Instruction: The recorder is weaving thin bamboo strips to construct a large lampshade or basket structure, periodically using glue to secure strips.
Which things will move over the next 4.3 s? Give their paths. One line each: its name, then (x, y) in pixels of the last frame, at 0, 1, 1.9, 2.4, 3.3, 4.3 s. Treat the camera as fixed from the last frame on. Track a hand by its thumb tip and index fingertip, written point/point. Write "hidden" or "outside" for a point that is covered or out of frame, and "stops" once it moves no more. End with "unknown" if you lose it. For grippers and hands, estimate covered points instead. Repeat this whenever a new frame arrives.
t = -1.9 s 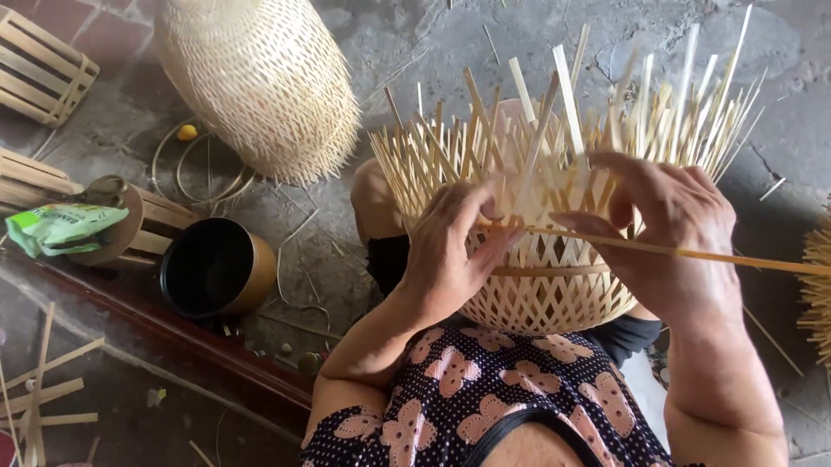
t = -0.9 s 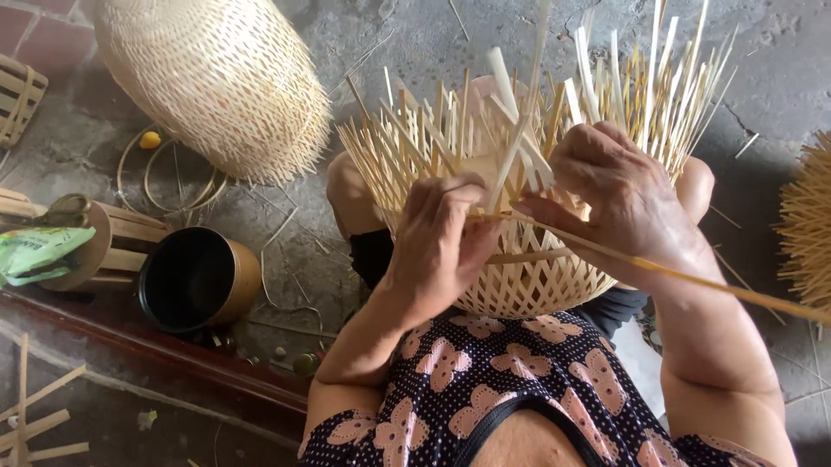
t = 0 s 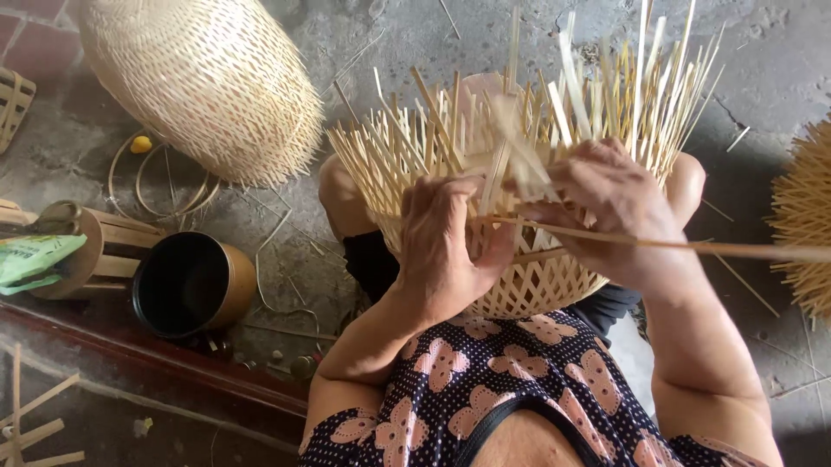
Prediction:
long thin bamboo strip: (675, 245) (692, 233) (692, 211) (696, 230) (700, 227) (686, 242)
left hand: (506, 227)/(480, 184) (523, 213)/(509, 201) (517, 217)/(499, 172) (517, 224)/(507, 174) (534, 226)/(523, 183) (519, 232)/(500, 228)
right hand: (530, 215)/(538, 194) (543, 201)/(548, 188) (551, 219)/(554, 184) (552, 216)/(554, 191) (561, 184)/(577, 154) (563, 209)/(569, 209)

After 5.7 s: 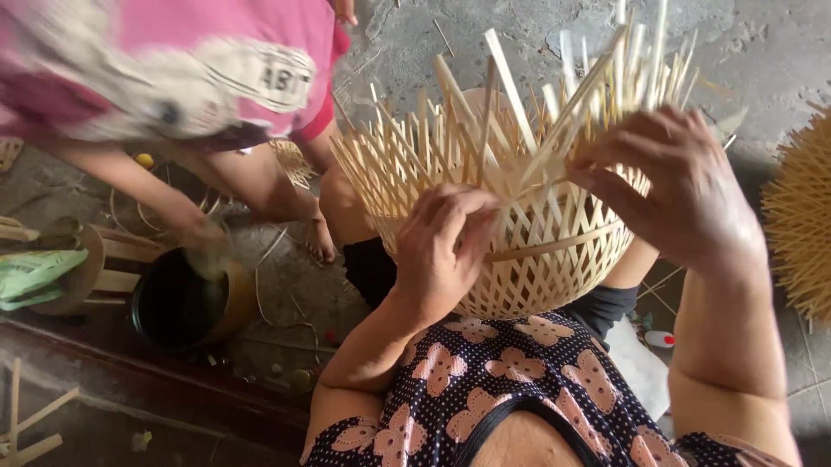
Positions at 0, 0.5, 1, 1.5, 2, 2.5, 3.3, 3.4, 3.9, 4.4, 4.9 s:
unfinished woven bamboo basket: (513, 208) (515, 207) (511, 212) (509, 198) (507, 191) (508, 189) (505, 194) (501, 197) (501, 202) (506, 197) (509, 194)
long thin bamboo strip: (649, 153) (696, 140) (678, 134) (666, 138) (669, 129) (661, 131) (650, 134) (645, 139) (622, 166) (625, 151) (630, 155)
left hand: (492, 213)/(486, 202) (491, 212)/(485, 198) (491, 213)/(485, 184) (520, 277)/(505, 234) (533, 297)/(513, 237) (519, 287)/(521, 223) (510, 285)/(526, 230) (509, 285)/(515, 240) (488, 241)/(487, 239) (496, 226)/(493, 224) (501, 221)/(497, 222)
right hand: (572, 177)/(584, 167) (569, 187)/(596, 184) (578, 189)/(592, 179) (528, 227)/(523, 209) (553, 207)/(555, 195) (547, 196)/(558, 178) (576, 198)/(599, 196) (576, 217)/(595, 216) (523, 292)/(534, 243) (540, 285)/(559, 226) (534, 284)/(553, 227)

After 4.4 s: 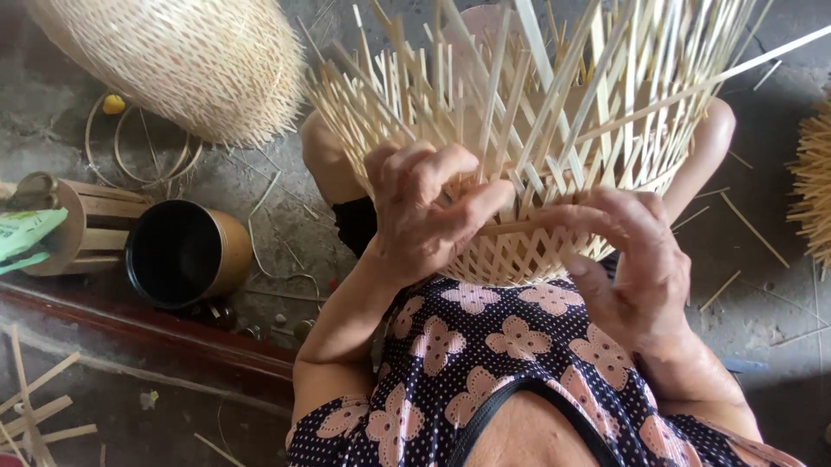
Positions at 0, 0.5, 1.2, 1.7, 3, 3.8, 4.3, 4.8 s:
unfinished woven bamboo basket: (519, 156) (522, 152) (517, 158) (518, 157) (515, 174) (511, 183) stops
long thin bamboo strip: (675, 99) (679, 103) (690, 95) (679, 92) (775, 141) (583, 182) (574, 184) (579, 189)
left hand: (505, 189)/(503, 188) (511, 183)/(507, 186) (531, 200)/(529, 190) (524, 194)/(527, 187) (529, 229)/(485, 189) (525, 240)/(478, 203) (522, 231)/(443, 147) (516, 235)/(460, 158)
right hand: (553, 257)/(583, 193) (546, 257)/(576, 194) (577, 254)/(604, 195) (585, 249)/(617, 191) (563, 184)/(607, 150) (568, 191)/(588, 181) (564, 193)/(588, 185) (575, 195)/(595, 188)

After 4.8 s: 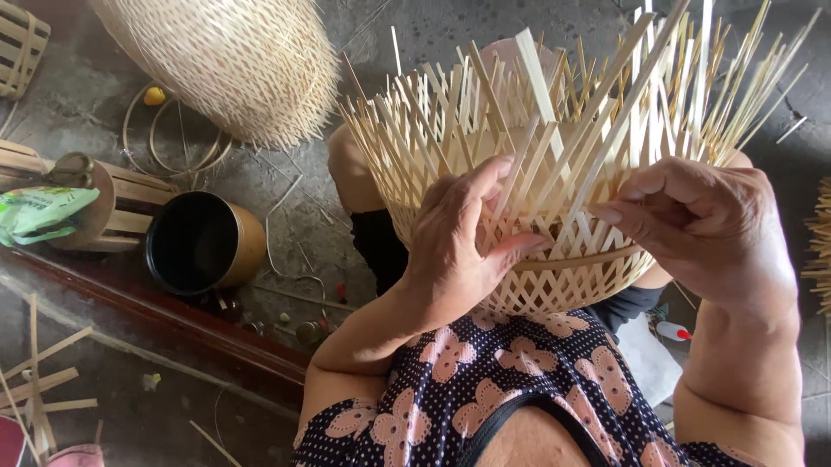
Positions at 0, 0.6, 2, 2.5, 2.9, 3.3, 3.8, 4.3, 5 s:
long thin bamboo strip: (610, 205) (612, 190) (621, 179) (625, 180) (618, 187) (618, 195) (627, 210) (773, 171) (784, 166)
left hand: (544, 243)/(502, 161) (529, 222)/(514, 217) (499, 217)/(501, 213) (544, 230)/(552, 222) (566, 239)/(525, 166) (548, 237)/(503, 157) (548, 248)/(512, 198) (557, 257)/(574, 235) (554, 261)/(551, 204)
right hand: (606, 210)/(626, 205) (604, 195)/(631, 192) (617, 182)/(639, 186) (599, 186)/(627, 185) (602, 196)/(627, 195) (600, 204)/(628, 201) (607, 219)/(632, 214) (601, 207)/(624, 205) (608, 210)/(598, 177)

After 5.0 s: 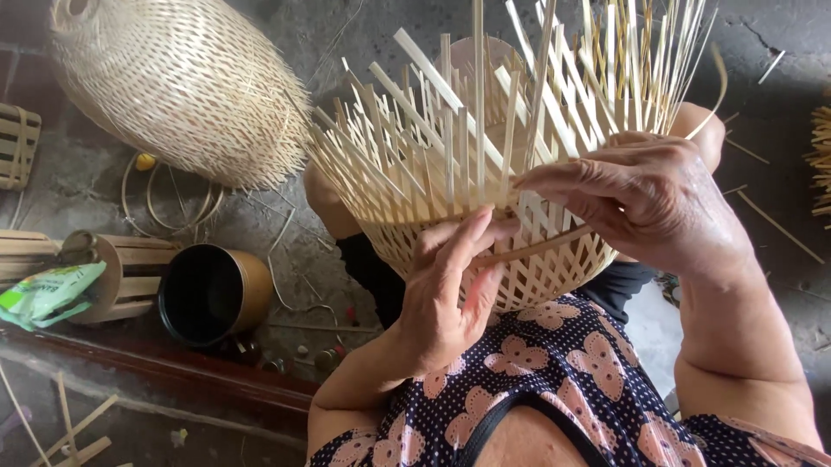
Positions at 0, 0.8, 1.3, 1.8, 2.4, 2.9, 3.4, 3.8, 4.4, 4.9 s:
unfinished woven bamboo basket: (493, 188) (488, 192) (484, 181) (488, 190) (498, 196) (493, 199) (493, 197) (494, 196) (487, 184) (483, 203)
long thin bamboo strip: (695, 130) (686, 106) (684, 99) (683, 157) (707, 198) (700, 215) (687, 220) (611, 166) (715, 97) (683, 141)
left hand: (508, 259)/(479, 209) (506, 267)/(467, 223) (518, 235)/(484, 212) (509, 221)/(483, 185) (524, 212)/(487, 156) (527, 211)/(496, 196) (528, 209)/(504, 191) (531, 240)/(491, 191) (533, 238)/(505, 200) (486, 215)/(435, 165)
right hand: (547, 200)/(526, 173) (552, 189)/(556, 176) (551, 197)/(558, 184) (627, 187)/(638, 182) (539, 188)/(551, 168) (533, 169)/(545, 148) (629, 211)/(633, 213) (567, 180)/(591, 155) (566, 189)/(592, 167) (506, 190)/(505, 158)

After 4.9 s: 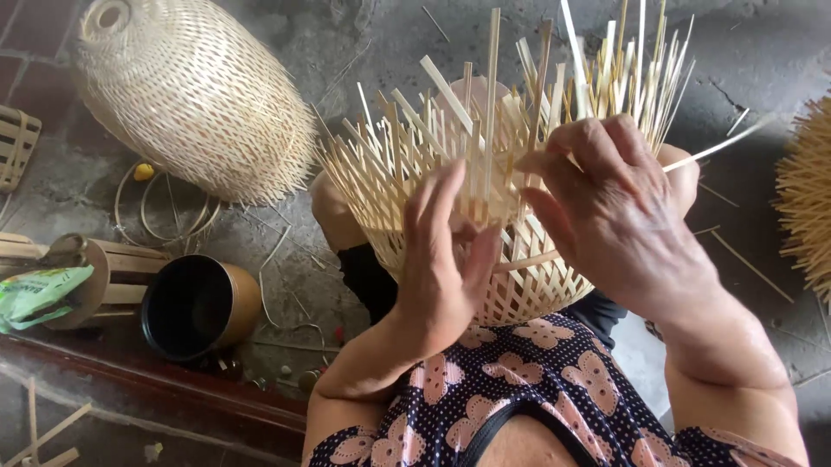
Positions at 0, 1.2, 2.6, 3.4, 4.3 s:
unfinished woven bamboo basket: (499, 210) (501, 215) (484, 220) (475, 226) (512, 198)
long thin bamboo strip: (682, 162) (675, 166) (673, 173) (663, 180) (697, 164)
left hand: (498, 223)/(457, 172) (488, 225)/(470, 201) (439, 216)/(420, 184) (453, 234)/(417, 212) (345, 188)/(335, 169)
right hand: (520, 200)/(522, 169) (495, 201)/(503, 179) (503, 195)/(483, 193) (458, 224)/(470, 198) (717, 168)/(705, 180)

